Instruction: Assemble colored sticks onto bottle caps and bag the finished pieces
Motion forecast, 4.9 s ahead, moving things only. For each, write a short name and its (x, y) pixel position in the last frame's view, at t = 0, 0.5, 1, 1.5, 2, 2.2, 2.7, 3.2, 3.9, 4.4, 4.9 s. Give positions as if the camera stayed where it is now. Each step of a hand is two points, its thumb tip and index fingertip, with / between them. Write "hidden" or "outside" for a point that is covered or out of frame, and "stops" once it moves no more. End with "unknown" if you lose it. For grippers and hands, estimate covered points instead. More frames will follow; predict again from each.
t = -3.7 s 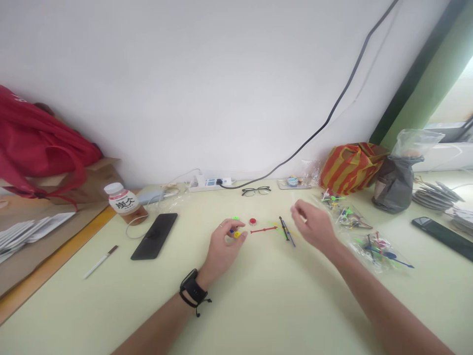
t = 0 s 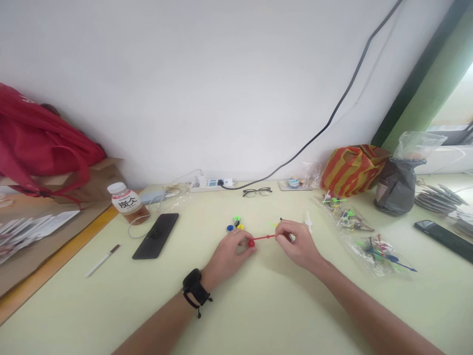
red arrow stick: (268, 237) (257, 243) (254, 239) (255, 236) (252, 234) (252, 240) (259, 246) (263, 250) (259, 242) stops
red cap: (251, 243) (254, 242) (254, 239) (255, 237) (253, 236) (253, 238) (257, 246) (261, 248) (256, 239) stops
left hand: (255, 248)/(254, 247) (260, 248)/(260, 241) (258, 245)/(255, 240) (258, 245)/(254, 237) (256, 244)/(251, 239) (257, 246)/(252, 241) (259, 249)/(254, 248) (262, 249)/(260, 248) (256, 241)/(255, 236) stops
right hand: (281, 238)/(281, 245) (270, 245)/(265, 252) (265, 238)/(267, 233) (254, 249)/(255, 239) (257, 250)/(252, 237) (263, 236)/(261, 232) (265, 237)/(262, 231) (268, 230)/(265, 222) (270, 232)/(283, 252) (263, 244)/(260, 230) (266, 238)/(277, 257)

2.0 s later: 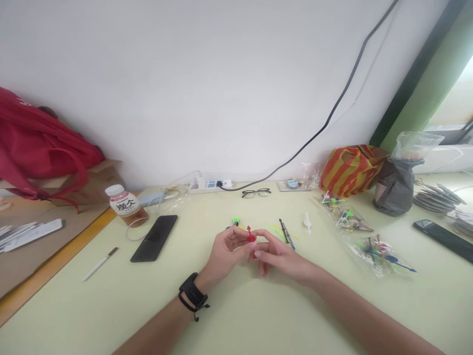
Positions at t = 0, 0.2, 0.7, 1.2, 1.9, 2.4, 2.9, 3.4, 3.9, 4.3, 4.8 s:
red arrow stick: (251, 236) (251, 242) (258, 247) (261, 252) (256, 243) (256, 241) (255, 241) (255, 240) (255, 242) (254, 241) (256, 244)
red cap: (251, 238) (251, 240) (255, 247) (260, 249) (254, 240) stops
left hand: (254, 245)/(249, 240) (256, 248)/(251, 242) (257, 251)/(253, 250) (261, 251)/(259, 249) (254, 243)/(254, 237) (255, 243)/(254, 237) (253, 240)/(252, 235) (253, 240)/(252, 236) (253, 240)/(253, 236) (253, 240)/(251, 237) (255, 242)/(254, 239)
right hand: (256, 251)/(250, 238) (262, 238)/(259, 233) (264, 238)/(260, 232) (266, 231)/(264, 223) (268, 233)/(281, 253) (261, 245)/(258, 231) (264, 239)/(275, 258) (267, 235)/(277, 251) (261, 247)/(257, 226) (261, 246)/(278, 261) (257, 248)/(260, 256)

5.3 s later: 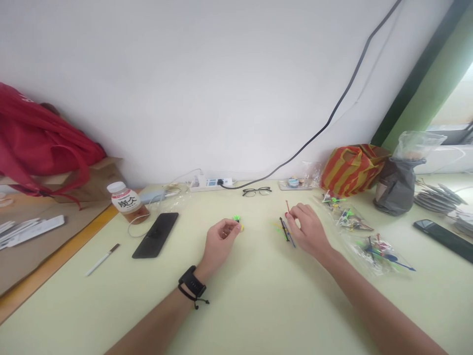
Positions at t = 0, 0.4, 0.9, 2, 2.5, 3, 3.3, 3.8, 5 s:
red arrow stick: (289, 211) (296, 218) stops
red cap: (288, 215) (299, 220) hidden (297, 220) stops
yellow arrow stick: (282, 230) (282, 230) (273, 227) (269, 227) (273, 229) (275, 225) (278, 218) (276, 229) (251, 243)
yellow cap: (241, 228) (241, 228) (245, 235) (250, 240) (251, 241) (250, 241) (250, 241) (248, 235) (255, 239)
blue arrow stick: (290, 236) (290, 236) (278, 238) (280, 250) (272, 242) (269, 244) (261, 228) stops
black arrow stick: (284, 229) (284, 229) (276, 231) (267, 232) stops
green arrow stick: (283, 235) (283, 235) (272, 231) (261, 235) stops
left hand: (242, 226)/(240, 228) (237, 229)/(240, 223) (244, 238)/(248, 237) (251, 245)/(254, 241) (251, 246)/(254, 242) (250, 246)/(254, 242) (250, 247)/(253, 241) (254, 240)/(250, 235) (261, 247)/(262, 238)
right hand: (289, 216)/(292, 224) (299, 219)/(302, 222) (283, 230)/(285, 235) (279, 233)/(276, 237) (275, 227)/(274, 230) (276, 226)/(277, 231) (279, 223)/(281, 228) (272, 228)/(273, 233) (264, 243)/(256, 235)

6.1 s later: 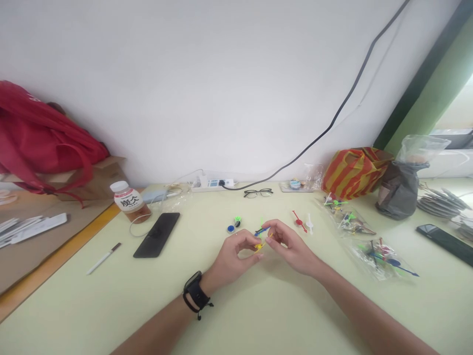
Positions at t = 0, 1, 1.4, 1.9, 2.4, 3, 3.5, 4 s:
yellow arrow stick: (264, 240) (258, 239) (259, 238) (257, 246) (258, 246) (259, 243) (266, 234) (288, 229)
yellow cap: (259, 247) (257, 239) (258, 239) (256, 241) (257, 243) (258, 242) (267, 234) hidden
left hand: (263, 256)/(261, 249) (257, 245)/(254, 237) (257, 245)/(255, 238) (256, 241)/(256, 236) (257, 242)/(257, 237) (258, 246)/(257, 239) (256, 243)/(254, 232) (233, 237)/(234, 234)
right hand: (268, 237)/(263, 231) (277, 225)/(286, 249) (261, 247)/(257, 233) (267, 249)/(258, 237) (262, 243)/(263, 248) (262, 242)/(265, 255) (269, 236)/(276, 246) (293, 235)/(297, 243)

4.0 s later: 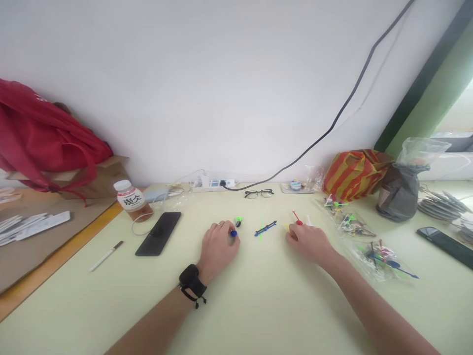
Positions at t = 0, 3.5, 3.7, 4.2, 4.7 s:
yellow arrow stick: (288, 229) (304, 226) stops
blue arrow stick: (265, 230) (268, 235) (271, 228) (269, 224) (255, 238)
blue cap: (234, 234) (261, 257) (263, 252) (253, 240) (256, 240)
left hand: (233, 236)/(235, 234) (253, 334)/(271, 304) (262, 280)/(273, 262) (258, 245)/(258, 238) (262, 248)/(262, 239)
right hand: (292, 236)/(296, 243) (274, 235)/(271, 239) (276, 231)/(275, 232) (275, 227)/(269, 227) (264, 243)/(258, 240)

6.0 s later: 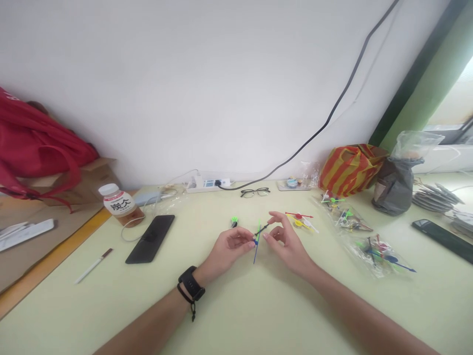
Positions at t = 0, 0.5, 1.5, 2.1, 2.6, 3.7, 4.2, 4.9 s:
right hand: (266, 233)/(268, 217) (267, 237)/(277, 258) (263, 242)/(269, 256) (259, 248)/(256, 238) (260, 248)/(258, 245) (262, 244)/(263, 216) (260, 247)/(255, 233) (263, 241)/(279, 258)

